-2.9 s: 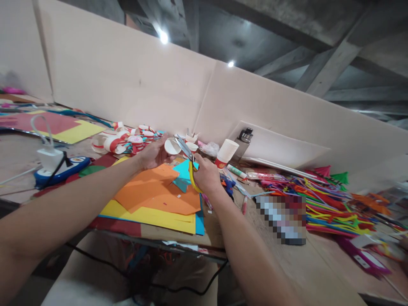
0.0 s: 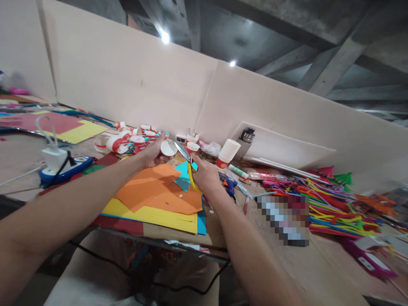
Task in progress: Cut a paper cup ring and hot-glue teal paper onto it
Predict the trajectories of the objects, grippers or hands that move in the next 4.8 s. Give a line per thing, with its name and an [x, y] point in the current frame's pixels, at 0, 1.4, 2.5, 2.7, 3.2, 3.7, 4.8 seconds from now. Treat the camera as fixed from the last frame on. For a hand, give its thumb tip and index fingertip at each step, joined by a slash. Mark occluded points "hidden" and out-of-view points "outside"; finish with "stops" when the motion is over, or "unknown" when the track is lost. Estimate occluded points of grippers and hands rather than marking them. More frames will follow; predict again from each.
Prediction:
yellow and red handled scissors: [190, 162] [202, 156] [193, 160] [196, 159] [194, 159] stops
white round paper cup base: [168, 148] [177, 143] [173, 142] [176, 144] stops
left hand: [165, 126]/[174, 150] [178, 147]/[177, 136] [168, 135]/[177, 143] [173, 136]/[182, 145] [184, 153]/[182, 137] [188, 155]/[181, 138] [186, 156]/[180, 138]
right hand: [193, 168]/[191, 157] [199, 160]/[202, 150] [188, 162]/[191, 157] [189, 160]/[191, 157] [189, 162]/[192, 156] [190, 165]/[192, 157] [192, 165]/[192, 157]

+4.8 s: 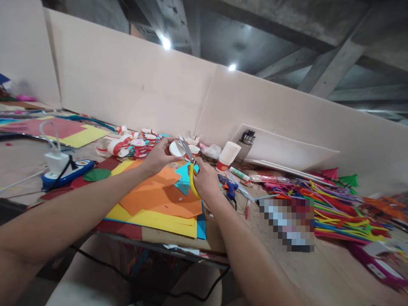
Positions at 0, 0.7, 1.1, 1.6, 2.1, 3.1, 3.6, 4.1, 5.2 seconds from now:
yellow and red handled scissors: [192, 163] [193, 163] [192, 163] [194, 163] [197, 162] [195, 161] [192, 166] [185, 182] [168, 205]
white round paper cup base: [177, 149] [177, 151] [176, 150] [175, 147] [169, 148] [176, 153] [163, 146] [163, 148] [173, 159]
left hand: [185, 158]/[179, 141] [183, 161]/[182, 144] [181, 161]/[182, 144] [178, 158]/[181, 143] [166, 152]/[177, 145] [177, 156]/[178, 154] [164, 142]/[164, 143] [166, 149]/[164, 147] [174, 163]/[177, 155]
right hand: [191, 168]/[192, 160] [193, 169]/[193, 159] [193, 168]/[193, 162] [194, 166]/[194, 161] [194, 164]/[195, 160] [190, 165]/[196, 159] [189, 172]/[192, 166] [182, 193]/[182, 182] [186, 185]/[182, 187]

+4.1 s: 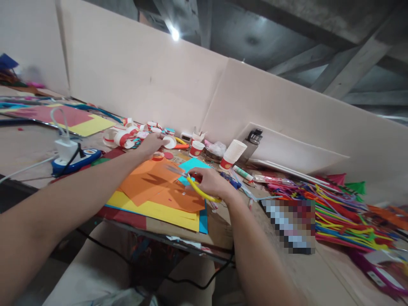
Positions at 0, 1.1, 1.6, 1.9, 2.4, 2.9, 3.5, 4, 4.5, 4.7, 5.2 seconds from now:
yellow and red handled scissors: [189, 178] [172, 199] [172, 199] [172, 199] [172, 199] [172, 199] [172, 199] [172, 199] [172, 199] [172, 199] [175, 196]
white round paper cup base: [169, 142] [179, 154] [179, 149] [182, 160] [186, 163] [181, 166] [182, 166] [180, 169] [179, 159] [178, 154] [160, 144]
pink pen: [209, 202] [209, 202] [209, 202] [209, 202] [209, 202] [209, 202] [211, 176] [205, 173] [192, 179] [190, 196] [192, 192]
left hand: [172, 143]/[170, 141] [180, 158]/[183, 150] [180, 155]/[182, 148] [181, 166]/[186, 159] [186, 169]/[190, 161] [182, 166]/[183, 160] [182, 175]/[188, 164] [183, 162]/[185, 161] unknown
right hand: [186, 188]/[186, 178] [190, 181]/[186, 182] [177, 179]/[175, 185] [199, 164]/[196, 171] [207, 164]/[204, 168] [205, 182]/[205, 179] [209, 175]/[210, 173] [198, 177]/[200, 175] [182, 181]/[188, 181] [184, 210]/[183, 192] [187, 210]/[186, 188]

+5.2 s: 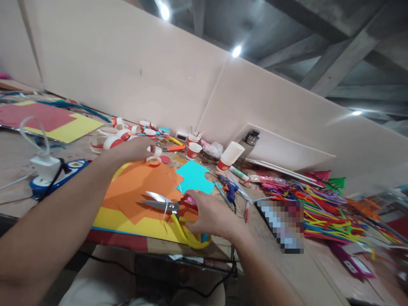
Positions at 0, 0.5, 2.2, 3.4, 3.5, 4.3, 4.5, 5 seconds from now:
yellow and red handled scissors: [175, 209] [192, 182] [219, 165] [209, 178] [205, 182] [204, 188] stops
white round paper cup base: [155, 151] [136, 171] stops
teal paper sheet with cutouts: [194, 178] [194, 178] hidden [175, 195] [173, 203] [168, 209] stops
pink pen: [191, 201] [206, 183] [232, 176] [223, 183] [220, 185] [216, 184] [227, 169] [214, 173]
left hand: [152, 154]/[151, 154] [137, 168]/[137, 167] unknown
right hand: [188, 226]/[185, 200] [196, 195]/[200, 184] [216, 174]/[220, 170] [210, 183]/[212, 189] [208, 188]/[212, 192] [206, 183]/[210, 185] [214, 165]/[209, 163] [204, 173]/[200, 173]

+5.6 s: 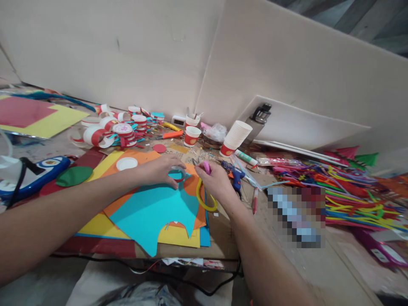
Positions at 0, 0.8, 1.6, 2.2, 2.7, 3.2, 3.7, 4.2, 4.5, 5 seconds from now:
pink pen: [205, 167] [214, 171] [210, 172] [257, 194] [248, 191] stops
blue hot glue gun: [236, 174] [236, 174] [236, 174] [236, 174] [236, 174] [237, 175] [236, 171] [238, 168] [248, 156] [235, 146]
left hand: [178, 187]/[186, 170] [180, 182]/[184, 166] [180, 182]/[183, 166] [180, 184]/[182, 170] [179, 185]/[182, 166] [177, 187]/[183, 166] [178, 187]/[182, 166] [177, 188]/[182, 166] [175, 187]/[181, 165] [176, 183]/[184, 163]
right hand: [197, 167]/[199, 175] [209, 160]/[205, 159] [219, 150]/[211, 159] [253, 174]/[256, 180] [244, 187]/[252, 187] [236, 174]/[241, 181] [232, 176]/[235, 173] [234, 172]/[233, 174] [242, 166]/[242, 163] [226, 156]/[230, 152]

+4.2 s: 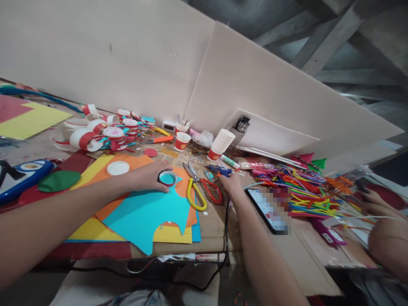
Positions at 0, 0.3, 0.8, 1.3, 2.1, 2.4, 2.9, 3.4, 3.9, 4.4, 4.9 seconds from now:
blue hot glue gun: [224, 171] [232, 160] [222, 151] [220, 155] [223, 158] [223, 157] [219, 157] [213, 156] [202, 159] [190, 168] [184, 169]
left hand: [169, 190]/[174, 169] [167, 189]/[173, 168] [169, 185]/[175, 166] [171, 180]/[172, 166] [170, 184]/[171, 166] stops
right hand: [220, 175]/[219, 176] [227, 169]/[227, 167] [214, 160]/[217, 157] [208, 167]/[208, 162] [209, 167]/[211, 162] [209, 166]/[211, 162] [207, 168]/[208, 163] [203, 169]/[204, 164] [199, 175]/[197, 168] [190, 181]/[188, 174] [186, 181]/[185, 177]

